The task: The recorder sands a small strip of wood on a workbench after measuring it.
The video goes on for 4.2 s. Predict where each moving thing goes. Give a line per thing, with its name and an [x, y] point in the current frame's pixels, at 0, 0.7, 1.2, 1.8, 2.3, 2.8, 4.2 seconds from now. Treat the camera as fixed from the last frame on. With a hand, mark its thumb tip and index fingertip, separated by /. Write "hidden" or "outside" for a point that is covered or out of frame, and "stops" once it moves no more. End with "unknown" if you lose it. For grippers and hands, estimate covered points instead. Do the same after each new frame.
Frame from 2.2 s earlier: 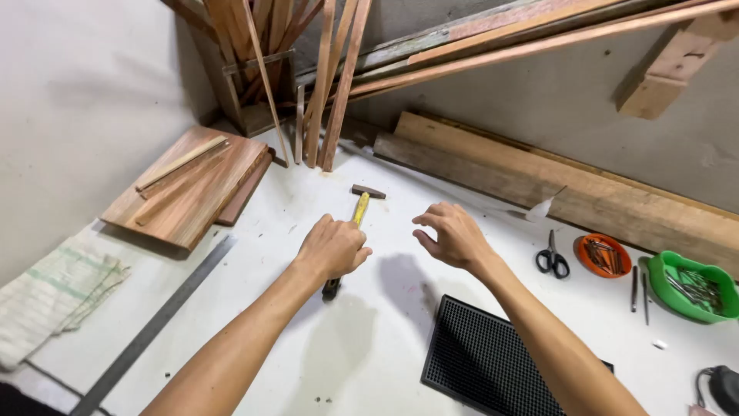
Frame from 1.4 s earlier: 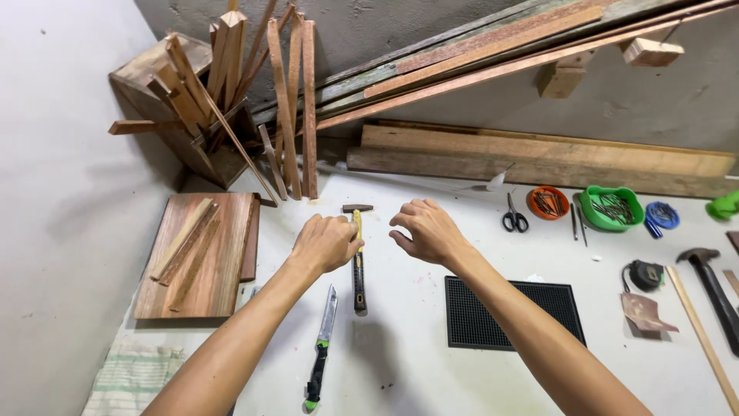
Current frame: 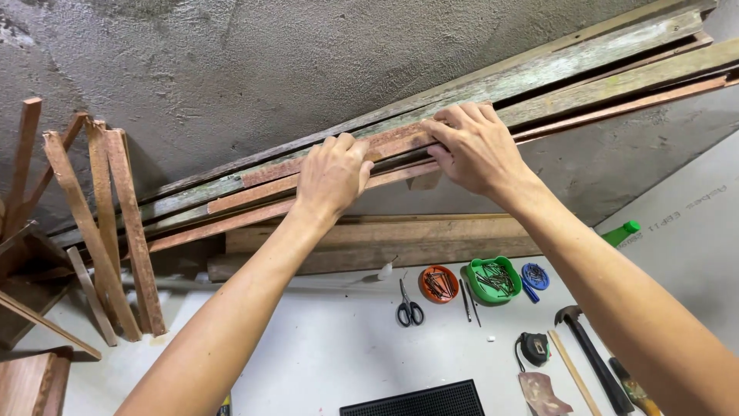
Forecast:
short flat wood strip: [318, 176] [325, 172] [338, 140] [359, 150] [358, 152] [358, 157] [342, 152]
long weathered gray-green plank: [433, 111] [433, 111] [433, 111] [433, 111] [433, 111] [433, 111] [400, 117]
left hand: [371, 166]/[362, 150] [370, 167]/[363, 151] [378, 130]/[379, 124] [401, 160]/[395, 137] [391, 170]/[395, 150] [390, 178]/[390, 131] [373, 147]/[362, 127]
right hand: [431, 151]/[424, 123] [432, 155]/[428, 138] [455, 117]/[454, 110] [473, 151]/[476, 128] [469, 142]/[477, 127] [471, 150]/[478, 130] [437, 130]/[449, 103]

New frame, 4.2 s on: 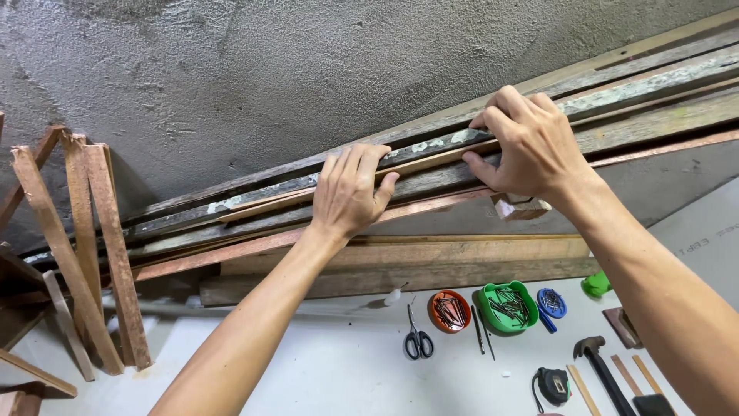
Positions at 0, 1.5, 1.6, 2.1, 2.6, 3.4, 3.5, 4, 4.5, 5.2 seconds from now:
short flat wood strip: [360, 179] [349, 182] [339, 183] [331, 188] [361, 177] [352, 180] [352, 181] [348, 174] [343, 250] [398, 375]
long weathered gray-green plank: [433, 146] [387, 156] [387, 156] [387, 156] [398, 152] stops
left hand: [394, 172]/[383, 149] [356, 185]/[344, 153] [344, 187]/[333, 160] [327, 199]/[322, 189] [366, 172]/[363, 153] [365, 178]/[358, 173] [366, 178]/[359, 175] [362, 173]/[356, 169] [370, 250]/[362, 246] [427, 380]/[409, 360]
right hand: [469, 156]/[485, 127] [458, 166]/[455, 130] [452, 164]/[449, 138] [441, 169]/[453, 158] [477, 133]/[489, 122] [450, 161]/[454, 150] [448, 159]/[454, 150] [457, 155]/[466, 146] [476, 238]/[487, 231] [529, 371]/[526, 349]

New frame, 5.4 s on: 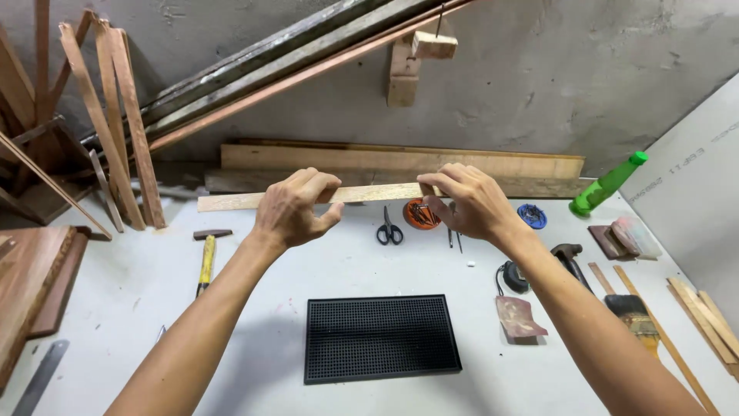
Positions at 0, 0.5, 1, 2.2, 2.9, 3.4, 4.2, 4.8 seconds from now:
short flat wood strip: [316, 195] [341, 311] [351, 322] [354, 321] [350, 320] [358, 328] [363, 322] [363, 322]
black and green tape measure: [515, 277] [515, 277] [515, 277] [515, 277] [515, 277] [515, 277] [536, 267] [549, 260]
left hand: [340, 202]/[333, 189] [358, 328]/[351, 320] [359, 341]/[352, 329] [360, 340]/[357, 330] [360, 340]/[356, 337] [425, 338]/[424, 312] [545, 291]/[533, 252] [563, 285]/[547, 250]
right hand: [428, 200]/[424, 181] [428, 319]/[426, 308] [429, 339]/[429, 319] [434, 333]/[437, 318] [438, 330]/[442, 326] [500, 334]/[501, 314] [549, 285]/[547, 246] [563, 282]/[561, 247]

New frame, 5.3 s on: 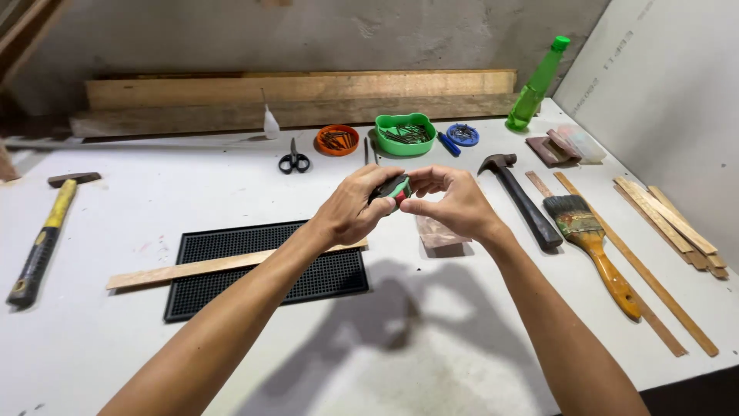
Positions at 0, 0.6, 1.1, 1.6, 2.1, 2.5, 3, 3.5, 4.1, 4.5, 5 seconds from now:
black and green tape measure: [391, 191] [249, 235] [117, 281] [36, 316] [55, 311] [65, 296] [154, 268] [187, 266] [189, 273] [194, 270] [157, 279]
left hand: [393, 204]/[399, 172] [257, 246]/[268, 216] [107, 301]/[134, 264] [29, 326]/[59, 302] [51, 324]/[80, 303] [71, 306]/[98, 291] [162, 273]/[177, 269] [199, 260]/[201, 265] [196, 266]/[202, 269] [201, 273]/[196, 281] [163, 276]/[170, 284]
right hand: [404, 207]/[405, 182] [270, 233]/[275, 227] [142, 281]/[162, 272] [149, 261]/[163, 260] [106, 291]/[117, 291] [236, 242]/[243, 244] [297, 237]/[300, 236] [320, 243]/[322, 240] [238, 263]/[244, 259] [218, 270]/[226, 265] [215, 271]/[220, 268]

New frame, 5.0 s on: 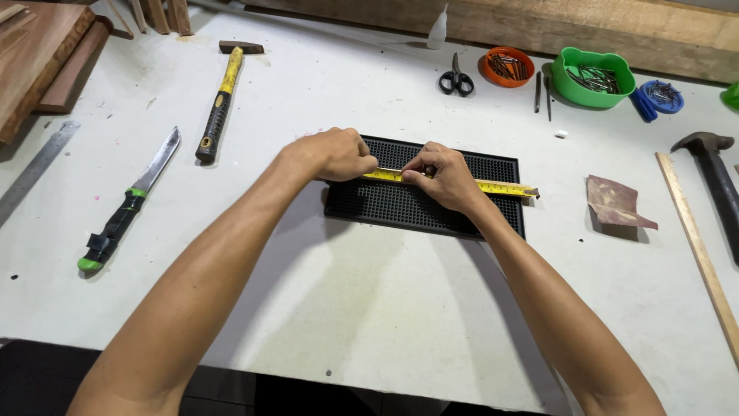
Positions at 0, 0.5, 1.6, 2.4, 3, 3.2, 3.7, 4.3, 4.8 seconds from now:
black and green tape measure: [349, 169] [337, 165] [373, 163] [304, 158] [310, 157] [306, 157] [281, 151] [290, 153] [293, 154]
left hand: [367, 166]/[362, 176] [353, 161]/[353, 162] [390, 161]/[386, 161] [325, 149]/[321, 160] [327, 151]/[319, 164] [325, 152]/[314, 164] [303, 153]/[300, 151] [308, 148]/[298, 155] [308, 139]/[303, 150]
right hand: [402, 176]/[405, 175] [399, 185]/[406, 174] [435, 173]/[441, 174] [408, 168]/[415, 169] [377, 164]/[382, 161] [353, 163]/[359, 161] stops

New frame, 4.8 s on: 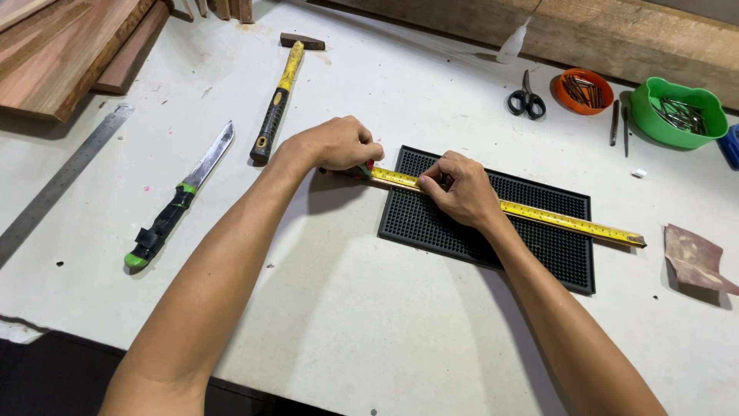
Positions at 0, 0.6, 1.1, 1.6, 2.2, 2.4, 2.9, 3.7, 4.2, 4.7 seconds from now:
black and green tape measure: [356, 169] [354, 167] [354, 168] [371, 169] [386, 161] [370, 156] [464, 183] [466, 174] [549, 217] [573, 185]
left hand: [374, 156]/[366, 166] [380, 163]/[366, 162] [373, 175]/[363, 169] [379, 177]/[386, 172] [398, 173]/[405, 168] [382, 170]/[390, 162] [485, 194]/[481, 183] [481, 192]/[487, 169] [570, 235]/[564, 200] [584, 209]/[582, 170]
right hand: [421, 182]/[426, 184] [425, 183]/[432, 183] [422, 185]/[429, 184] [431, 183]/[439, 183] [469, 183]/[482, 193] [502, 187]/[515, 193] [484, 185]/[496, 191] [541, 196]/[550, 201] [570, 231]/[559, 211] [585, 182]/[574, 175]

